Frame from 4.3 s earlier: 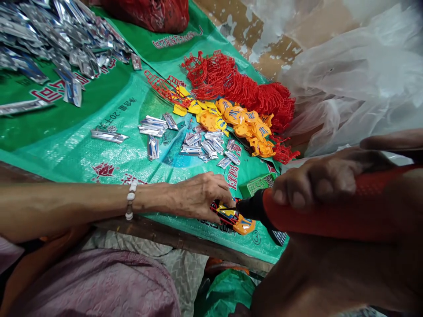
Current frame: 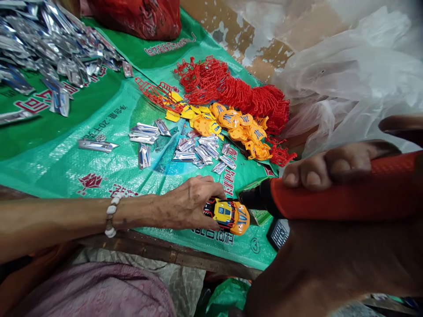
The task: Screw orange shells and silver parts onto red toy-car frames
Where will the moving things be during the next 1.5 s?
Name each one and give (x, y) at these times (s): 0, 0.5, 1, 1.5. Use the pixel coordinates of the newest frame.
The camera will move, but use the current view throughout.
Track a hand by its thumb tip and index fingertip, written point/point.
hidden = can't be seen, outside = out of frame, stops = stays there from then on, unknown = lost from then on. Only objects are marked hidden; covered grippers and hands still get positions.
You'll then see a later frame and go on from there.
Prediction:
orange electric screwdriver: (347, 192) (315, 187) (364, 194) outside
orange, red and black toy car: (227, 215) (228, 215) (227, 214) (227, 200)
left hand: (223, 228)/(224, 202) (219, 227)/(223, 199) (218, 228)/(227, 192) (220, 211)/(228, 184)

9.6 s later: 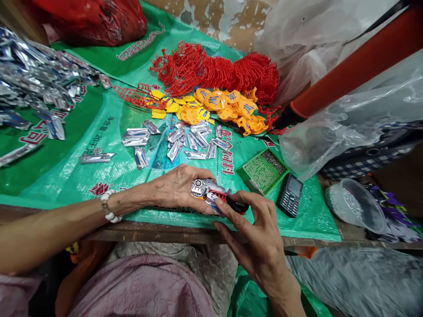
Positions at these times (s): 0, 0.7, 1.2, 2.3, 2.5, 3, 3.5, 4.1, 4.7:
orange, red and black toy car: (218, 196) (217, 200) (213, 197) (217, 166) (211, 173) (213, 194) (216, 203) stops
silver side panel: (215, 201) (217, 203) (216, 200) (246, 189) (245, 185) (228, 191) (225, 200) (223, 204) (224, 203)
left hand: (216, 212)/(215, 195) (210, 218)/(217, 195) (201, 211)/(216, 186) (206, 171)/(215, 150) (200, 171)/(213, 158) (196, 181)/(211, 172) (194, 190)/(208, 194) (198, 189)/(203, 198) (202, 190)/(204, 197)
right hand: (224, 217)/(217, 202) (232, 213)/(222, 201) (229, 210)/(217, 200) (250, 197)/(248, 181) (251, 196)/(249, 180) (234, 200)/(228, 185) (235, 205)/(223, 200) (231, 209)/(216, 201) (231, 208)/(221, 211)

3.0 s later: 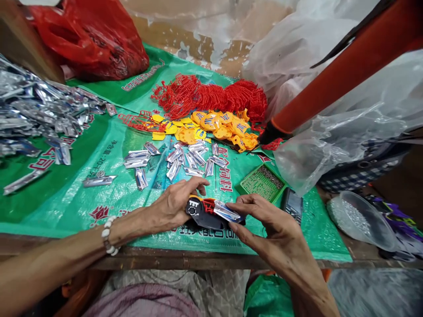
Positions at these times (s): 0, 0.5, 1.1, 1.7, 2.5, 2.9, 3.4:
orange, red and black toy car: (211, 214) (215, 224) (213, 226) (214, 226) (216, 223) stops
silver side panel: (226, 211) (224, 220) (221, 225) (222, 224) (217, 217) stops
left hand: (195, 200)/(209, 191) (193, 210)/(207, 214) (197, 209)/(203, 218) (201, 210)/(203, 217) (195, 212)/(208, 211) (219, 217)/(225, 206) (221, 232)/(226, 210)
right hand: (232, 220)/(225, 205) (233, 226)/(221, 221) (230, 230)/(214, 222) (230, 229)/(220, 232) (223, 223)/(213, 216) (223, 223)/(220, 213) (232, 216)/(228, 217)

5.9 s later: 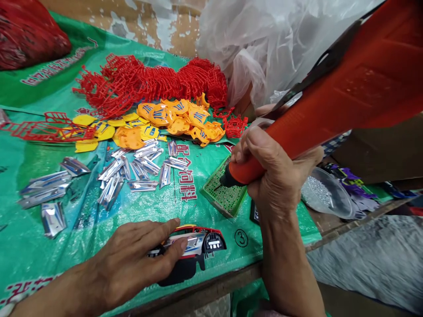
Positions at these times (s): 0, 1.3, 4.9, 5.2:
orange, red and black toy car: (186, 250) (180, 257) (188, 256) (185, 258)
left hand: (159, 258)/(183, 249) (170, 257)/(185, 246) (162, 246)/(186, 238) (161, 245)/(182, 241)

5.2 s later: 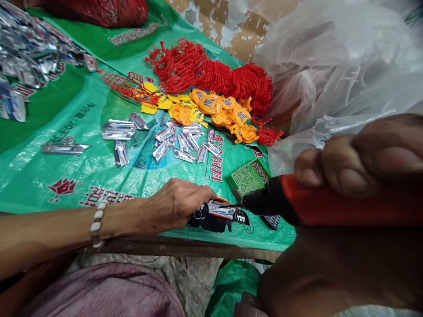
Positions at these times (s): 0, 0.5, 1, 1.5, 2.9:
orange electric screwdriver: (354, 198) (344, 195) (342, 192) (338, 193) hidden
orange, red and black toy car: (217, 215) (215, 215) (217, 216) (217, 215) (208, 189)
left hand: (197, 200)/(216, 203) (190, 199)/(212, 203) (191, 200)/(214, 202) (192, 200)/(210, 203) (197, 187)/(203, 179)

